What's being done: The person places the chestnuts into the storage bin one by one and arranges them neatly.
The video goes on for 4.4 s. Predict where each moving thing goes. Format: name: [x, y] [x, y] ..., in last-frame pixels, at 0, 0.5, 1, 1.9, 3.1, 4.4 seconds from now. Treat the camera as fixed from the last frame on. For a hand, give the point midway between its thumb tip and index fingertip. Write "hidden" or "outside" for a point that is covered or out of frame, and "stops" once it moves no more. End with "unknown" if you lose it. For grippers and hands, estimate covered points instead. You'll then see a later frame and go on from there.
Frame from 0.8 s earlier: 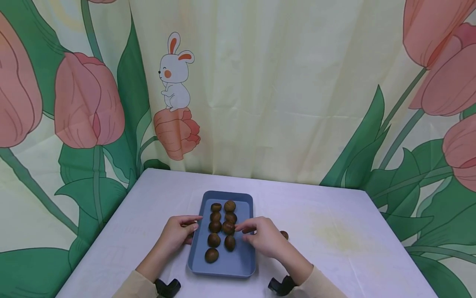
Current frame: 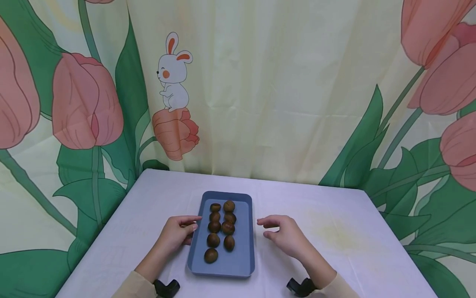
brown chestnut: [282, 236] [282, 236] [282, 237] [277, 238] [251, 242] [229, 258]
right hand: [263, 230] [282, 232] [287, 236] [278, 238] [250, 244] [226, 262]

